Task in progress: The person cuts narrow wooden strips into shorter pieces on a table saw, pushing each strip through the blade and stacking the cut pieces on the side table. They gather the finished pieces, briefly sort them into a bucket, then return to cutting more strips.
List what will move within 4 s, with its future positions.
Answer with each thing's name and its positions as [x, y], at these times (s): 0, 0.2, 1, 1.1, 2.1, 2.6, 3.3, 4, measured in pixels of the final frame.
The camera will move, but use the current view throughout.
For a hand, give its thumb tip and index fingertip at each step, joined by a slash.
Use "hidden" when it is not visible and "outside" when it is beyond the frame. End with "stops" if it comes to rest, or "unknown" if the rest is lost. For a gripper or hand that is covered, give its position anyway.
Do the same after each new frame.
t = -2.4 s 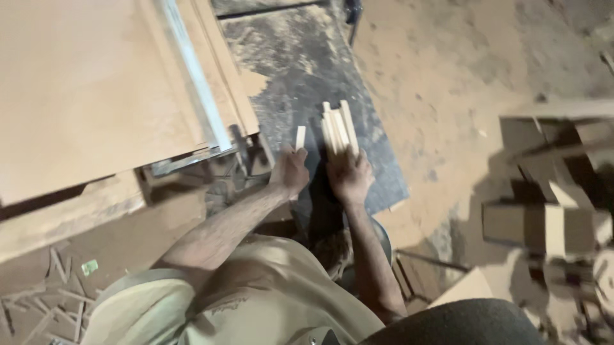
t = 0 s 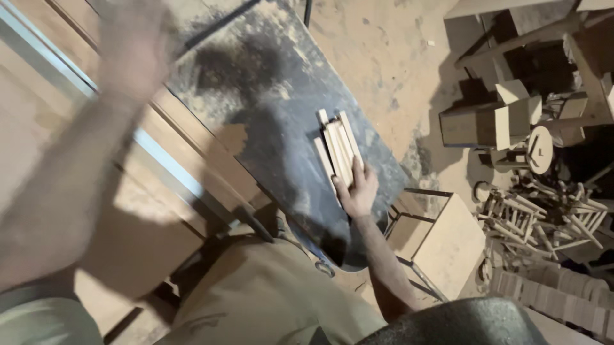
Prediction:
bundle of wooden strips: [342, 149] [341, 138] [328, 127] [328, 126] [337, 129] [344, 137] [341, 138] [341, 125]
narrow wooden strip: [326, 168] [326, 169] [161, 178] [163, 165] hidden hidden hidden hidden
narrow wooden strip: hidden hidden hidden hidden hidden hidden [327, 151] [311, 131]
left hand: [169, 47]/[163, 28] [289, 129]/[287, 137] [199, 192]/[182, 181] [185, 173]/[176, 165] [158, 127]/[151, 125] unknown
right hand: [336, 180]/[357, 159] [334, 172]/[358, 147] [326, 158]/[340, 142] [326, 156]/[339, 140] [339, 158]/[356, 137] [345, 169]/[362, 147] [340, 168]/[359, 147] [343, 154]/[357, 130]

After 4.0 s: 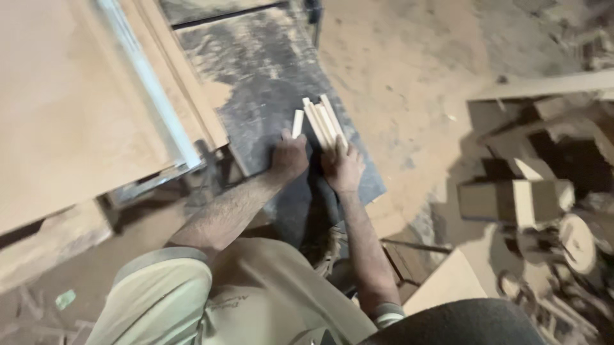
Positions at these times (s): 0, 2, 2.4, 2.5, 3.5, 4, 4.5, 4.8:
bundle of wooden strips: [324, 125] [286, 166] [301, 147] [304, 141] [292, 130] [289, 138] [292, 146] [291, 149]
narrow wooden strip: hidden hidden [272, 166] [270, 166] [148, 112] [191, 137] [172, 101] [162, 84]
left hand: [302, 150]/[302, 142] outside [213, 51]/[207, 33] [237, 84]/[239, 83] [155, 117]/[148, 118] [192, 140]/[179, 119] [177, 113]/[159, 84] [158, 87]/[143, 59]
right hand: [323, 154]/[339, 133] [295, 188]/[309, 164] [298, 175]/[319, 158] [300, 169]/[322, 151] [296, 157]/[308, 137] [298, 162]/[302, 143] [299, 171]/[305, 152] [297, 174]/[306, 155]

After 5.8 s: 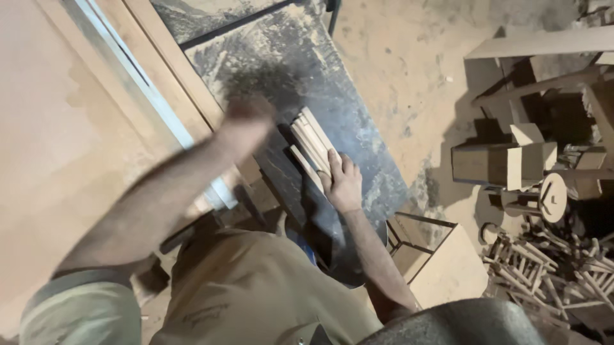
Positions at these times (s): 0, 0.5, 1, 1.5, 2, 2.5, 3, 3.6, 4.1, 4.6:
bundle of wooden strips: [315, 141] [355, 155] [337, 146] [337, 149] [336, 158] [339, 167] [342, 151] [340, 143] [322, 138] [324, 139]
narrow wooden strip: [307, 168] [296, 131] [190, 136] [196, 136] [165, 93] hidden hidden hidden hidden hidden
narrow wooden strip: hidden hidden hidden hidden hidden hidden [323, 161] [309, 178] [182, 143] [199, 139]
left hand: [269, 115]/[272, 104] [282, 153]/[275, 152] [206, 147]/[195, 141] [209, 154]/[185, 123] [176, 117]/[144, 70] [127, 40]/[100, 18] [178, 34]/[177, 19] [304, 185]/[306, 179] [188, 148]/[179, 149] [209, 153]/[191, 129]
right hand: [320, 173]/[332, 150] [353, 179]/[367, 164] [339, 170]/[349, 154] [341, 176]/[352, 158] [344, 182]/[351, 165] [344, 191]/[353, 172] [341, 180]/[355, 164] [342, 174]/[355, 155] [328, 162]/[335, 148] [331, 166]/[338, 149]

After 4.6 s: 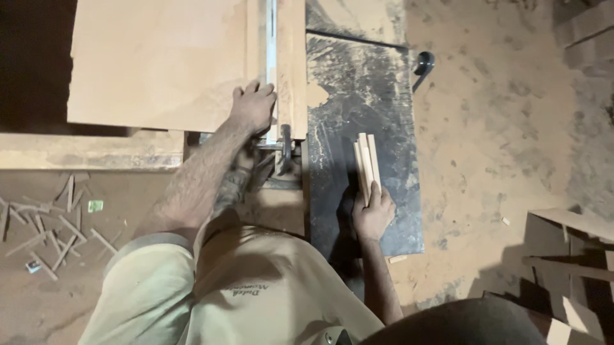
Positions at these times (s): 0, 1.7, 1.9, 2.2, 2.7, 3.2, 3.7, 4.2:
bundle of wooden strips: [367, 168] [371, 196] [380, 188] [377, 175] [390, 181] [387, 177] [390, 180] [375, 181]
narrow wooden strip: hidden hidden [357, 195] [360, 188] [356, 173] [269, 103] [273, 112] hidden
right hand: [361, 195]/[374, 183] [366, 221]/[381, 211] [368, 212]/[385, 204] [371, 204]/[389, 191] [383, 204]/[401, 193] [381, 201]/[396, 191] [384, 206]/[399, 195] [372, 210]/[384, 197]

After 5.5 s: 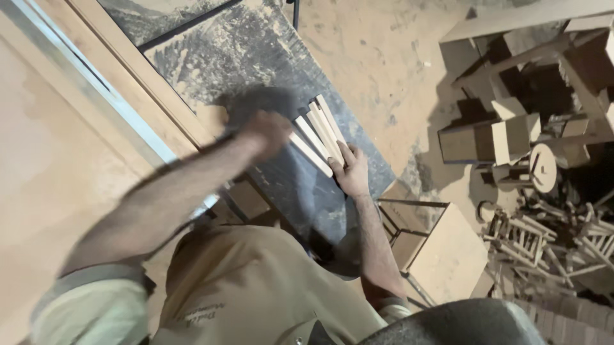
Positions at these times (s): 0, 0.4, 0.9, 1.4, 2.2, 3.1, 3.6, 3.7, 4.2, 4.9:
bundle of wooden strips: [324, 131] [323, 132] [319, 127] [326, 128] [335, 145] [337, 131] [332, 129] [320, 124] [315, 124] [324, 132]
narrow wooden strip: [310, 155] [297, 151] [163, 137] [180, 145] [117, 82] hidden hidden hidden hidden hidden
narrow wooden strip: hidden hidden hidden hidden hidden [299, 147] [272, 114] [162, 129] [171, 151] [146, 115]
left hand: [281, 128]/[279, 137] [294, 156]/[293, 152] [169, 137]/[160, 136] [177, 148]/[159, 129] [103, 76]/[89, 57] [257, 110]/[257, 108] [260, 141]/[253, 133] [188, 144]/[176, 142] [181, 158]/[161, 139] [130, 114]/[118, 88]
right hand: [330, 158]/[339, 140] [333, 161]/[343, 142] [332, 151]/[338, 134] [337, 154]/[345, 137] [346, 169]/[353, 152] [339, 159]/[349, 144] [335, 158]/[342, 144] [330, 154]/[333, 143] [325, 149]/[330, 135] [335, 161]/[339, 145]

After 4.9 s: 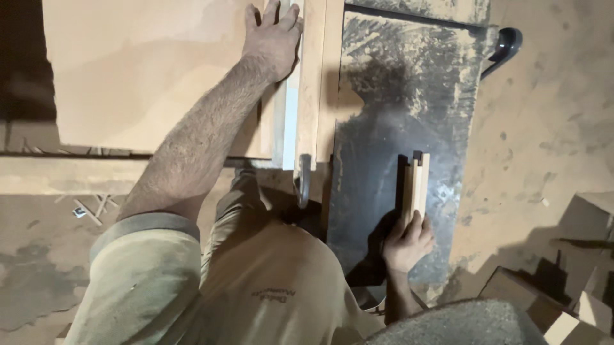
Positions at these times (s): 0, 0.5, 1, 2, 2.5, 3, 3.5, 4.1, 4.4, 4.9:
bundle of wooden strips: [415, 189] [412, 200] [388, 202] [391, 194] [369, 186] [367, 192] [369, 196] [373, 192] [369, 190] [365, 186]
narrow wooden strip: hidden hidden hidden [372, 196] [295, 92] [301, 98] [305, 95] [308, 91] [304, 88] [292, 86]
left hand: [287, 45]/[296, 19] outside unknown
right hand: [402, 220]/[418, 211] [400, 230]/[416, 220] [371, 230]/[402, 223] [377, 220]/[387, 210] [356, 217]/[369, 209] [366, 221]/[378, 212] [367, 227]/[382, 209] [368, 220]/[376, 207] [364, 218]/[375, 205] [356, 216]/[372, 205]

